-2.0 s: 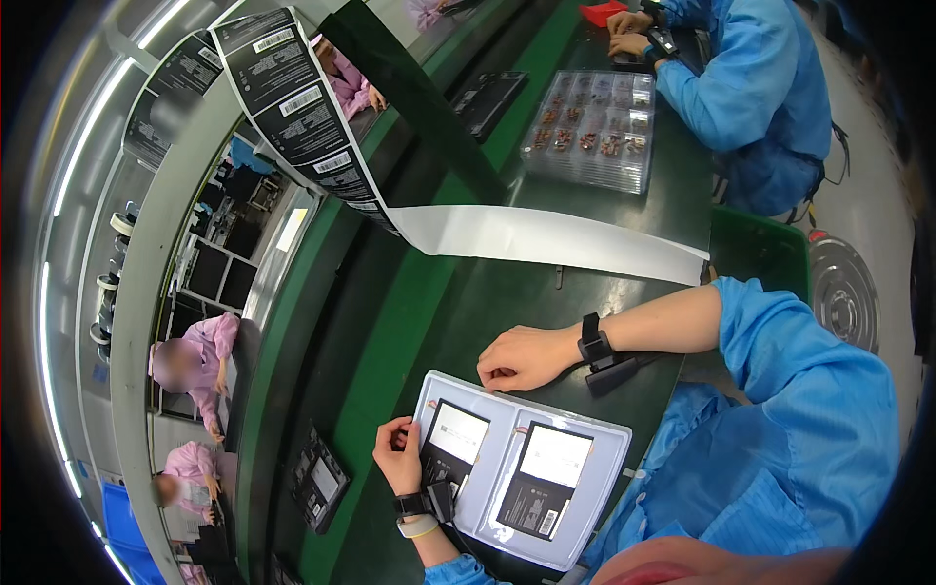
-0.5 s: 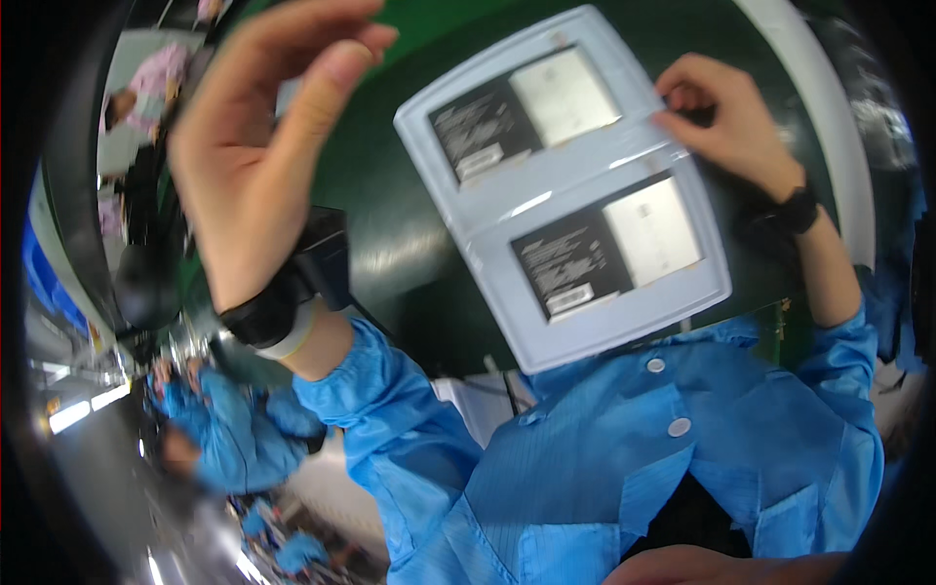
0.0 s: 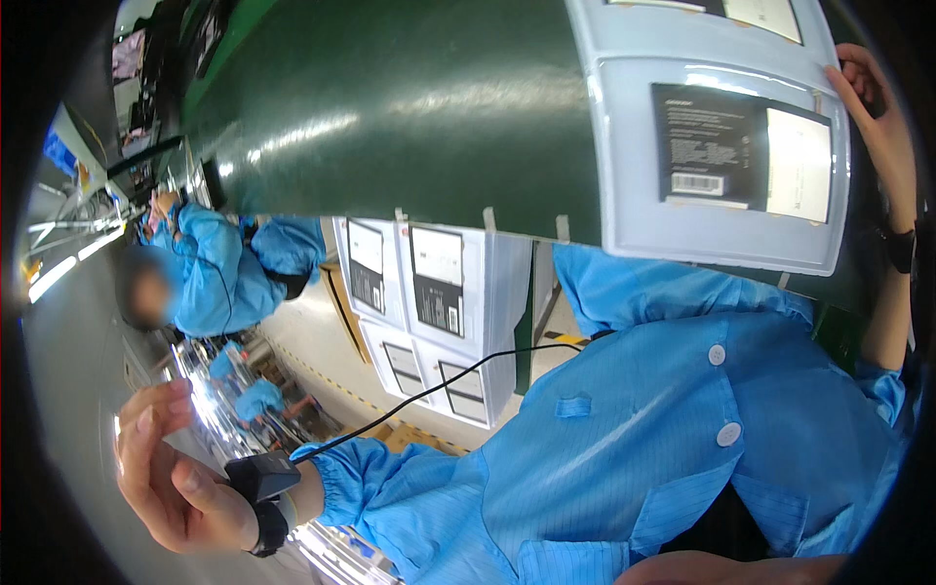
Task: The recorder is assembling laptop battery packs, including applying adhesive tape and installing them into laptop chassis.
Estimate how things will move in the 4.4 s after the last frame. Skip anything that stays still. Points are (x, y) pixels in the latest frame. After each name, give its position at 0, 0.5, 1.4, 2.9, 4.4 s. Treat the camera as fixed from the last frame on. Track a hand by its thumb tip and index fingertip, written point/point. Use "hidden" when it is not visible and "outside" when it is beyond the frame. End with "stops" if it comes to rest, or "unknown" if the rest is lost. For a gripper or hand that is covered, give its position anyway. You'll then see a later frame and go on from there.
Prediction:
black battery pack with white label: (717, 9) (717, 9) outside hidden hidden
left hand: (178, 464)/(133, 397) (243, 491)/(193, 432) (731, 29)/outside unknown

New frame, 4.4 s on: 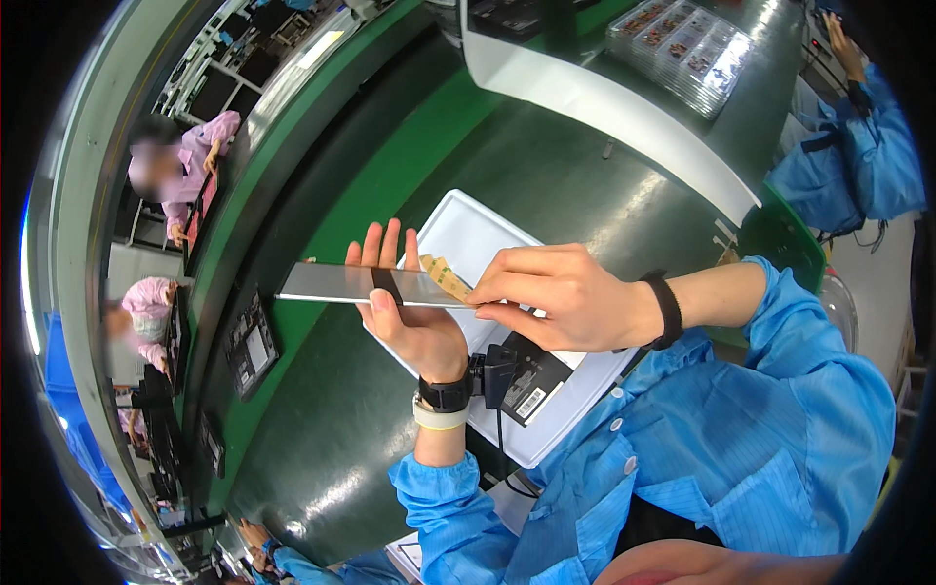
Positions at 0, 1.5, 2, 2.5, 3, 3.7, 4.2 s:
black battery pack with white label: (380, 285) (524, 261) (692, 201) (635, 261) (689, 143) (660, 203) (632, 244)
black laptop chassis: hidden outside outside outside outside outside (489, 25)
long label strip with white backing: (570, 91) (570, 91) (532, 71) (575, 87) (589, 60) stops
left hand: (371, 292)/(355, 237) (543, 296)/(554, 179) (586, 151)/(570, 113) (686, 253)/(696, 218) (667, 244)/(675, 189) (568, 191)/(568, 179) (457, 100)/(424, 78)
right hand: (495, 313)/(484, 303) (617, 209)/(610, 193) (782, 177)/(783, 175) (739, 196)/(729, 196) (758, 140)/(751, 133) (740, 162)/(730, 161) (715, 195)/(712, 197)

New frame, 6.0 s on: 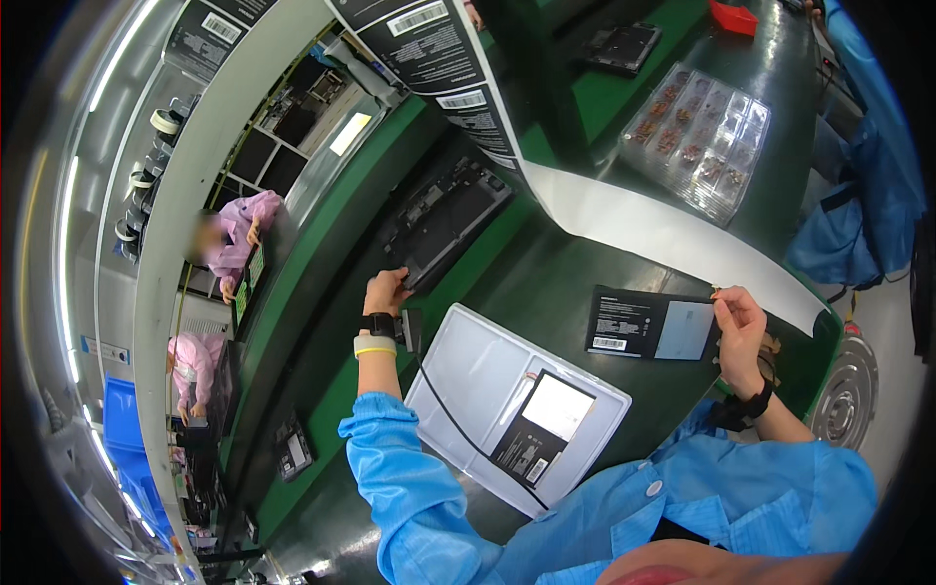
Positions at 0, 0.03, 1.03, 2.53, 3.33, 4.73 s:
black battery pack with white label: (652, 325) (653, 326) (496, 292) (428, 250) stops
black laptop chassis: (446, 219) (447, 221) (438, 228) (425, 244) (421, 251) (416, 253)
left hand: (404, 263)/(403, 270) (402, 267)/(401, 274) (448, 231)/(441, 236) (416, 308)/(387, 249) (413, 316)/(392, 260) (435, 288)/(401, 257)
right hand: (717, 302)/(716, 302) (716, 302)/(716, 302) (603, 202)/(597, 197) (447, 196)/(449, 189) (452, 215)/(447, 196) (438, 285)/(416, 256)

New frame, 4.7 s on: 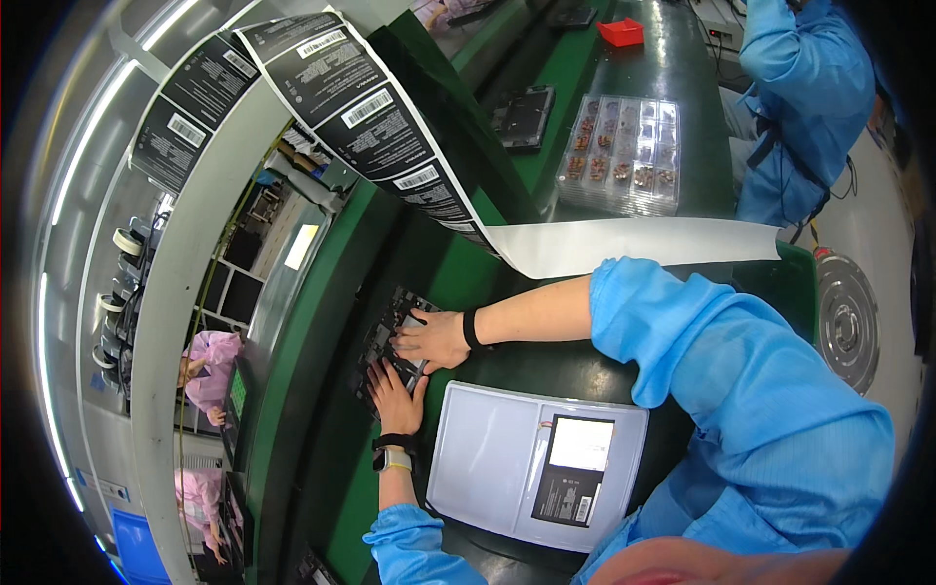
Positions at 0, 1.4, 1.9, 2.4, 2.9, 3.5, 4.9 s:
black battery pack with white label: (409, 351) (407, 365) (390, 377) (387, 386) (367, 412) stops
black battery pack with white label: (572, 469) (572, 469) (572, 469) (572, 469) (572, 469) (580, 460) (437, 390)
black laptop chassis: (398, 348) (397, 358) (373, 373) (374, 379) (363, 409) stops
left hand: (424, 380)/(383, 358) (387, 394)/(368, 397) (372, 408)/(358, 403) (366, 415)/(358, 412) (324, 424)/(317, 410) (596, 482)/(547, 448) (417, 387)/(408, 375)
right hand: (426, 375)/(398, 353) (428, 330)/(432, 309) (422, 325)/(410, 292) (421, 328)/(413, 306) (418, 314)/(412, 312) (417, 325)/(409, 332) (448, 378)/(449, 375)

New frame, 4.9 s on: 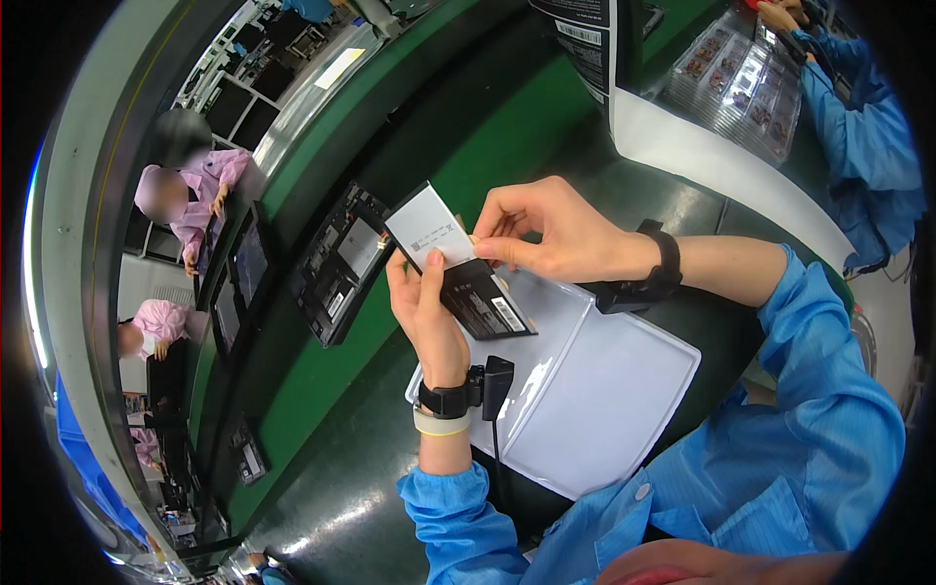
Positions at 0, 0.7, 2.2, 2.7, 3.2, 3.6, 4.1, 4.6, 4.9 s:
black battery pack with white label: (458, 263) (398, 260) (343, 381) (354, 383) (352, 391) (380, 398) (517, 453) (603, 353) (655, 336)
white two-compartment plastic tray: (556, 373) (556, 373) (556, 373) (556, 373) (556, 373) (556, 373) (556, 373) (522, 425) (489, 430)
tan adhesive tape liner strips: hidden (447, 260) (743, 287) (812, 374) (782, 351) hidden hidden hidden hidden
left hand: (433, 251)/(423, 233) (407, 248)/(393, 223) (278, 381)/(334, 293) (302, 390)/(364, 297) (292, 392)/(356, 306) (301, 392)/(373, 307) (551, 475)/(499, 401) (520, 443)/(431, 340) (459, 468)/(418, 382)
right hand: (485, 252)/(487, 249) (492, 270)/(489, 264) (814, 311)/(817, 293) (817, 375)/(823, 373) (789, 365)/(794, 360) (778, 406)/(782, 417) (580, 422)/(571, 402) (703, 284)/(691, 279) (734, 284)/(725, 284)

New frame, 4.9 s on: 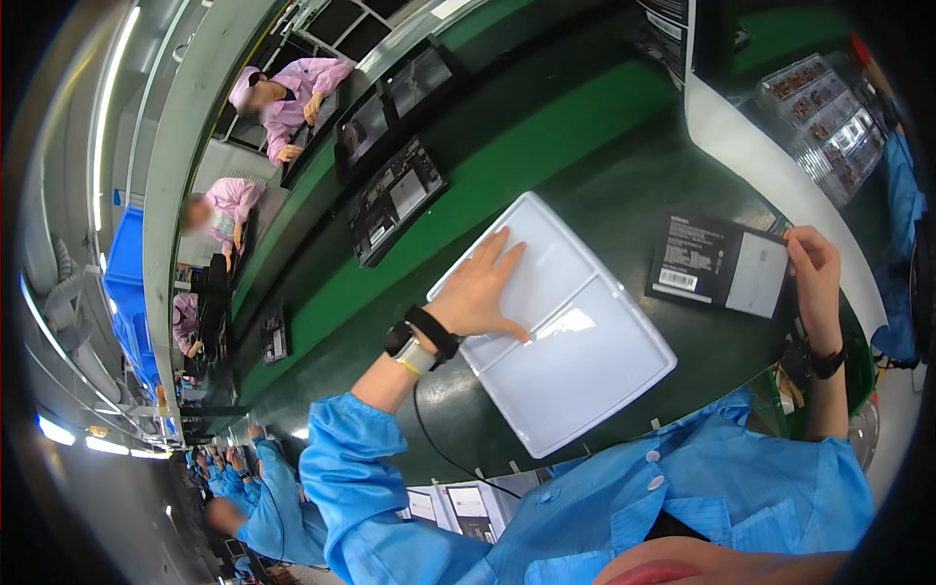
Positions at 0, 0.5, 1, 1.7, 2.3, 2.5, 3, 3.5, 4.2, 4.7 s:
black battery pack with white label: (720, 268) (727, 290) (729, 288) (727, 294) (530, 50) (552, 54) (546, 102) (547, 113) stops
black laptop chassis: (744, 41) (744, 41) (704, 37) (578, 83) (550, 96) (541, 83) (525, 94) (525, 93) (513, 102) (517, 107)
left hand: (528, 330)/(521, 239) (625, 65)/(624, 79) (654, 67)/(657, 67) (500, 122)/(486, 123) (579, 108)/(566, 104) (569, 112)/(561, 105) (510, 151)/(487, 92) (507, 171)/(489, 109) stops
right hand: (788, 241)/(781, 241) (795, 280)/(790, 277) (796, 280)/(791, 278) (793, 274)/(788, 274) (598, 9)/(597, 8) (588, 9)/(587, 5) (575, 55)/(573, 51) (575, 81)/(573, 66) (581, 120)/(568, 68) (586, 129)/(568, 72)

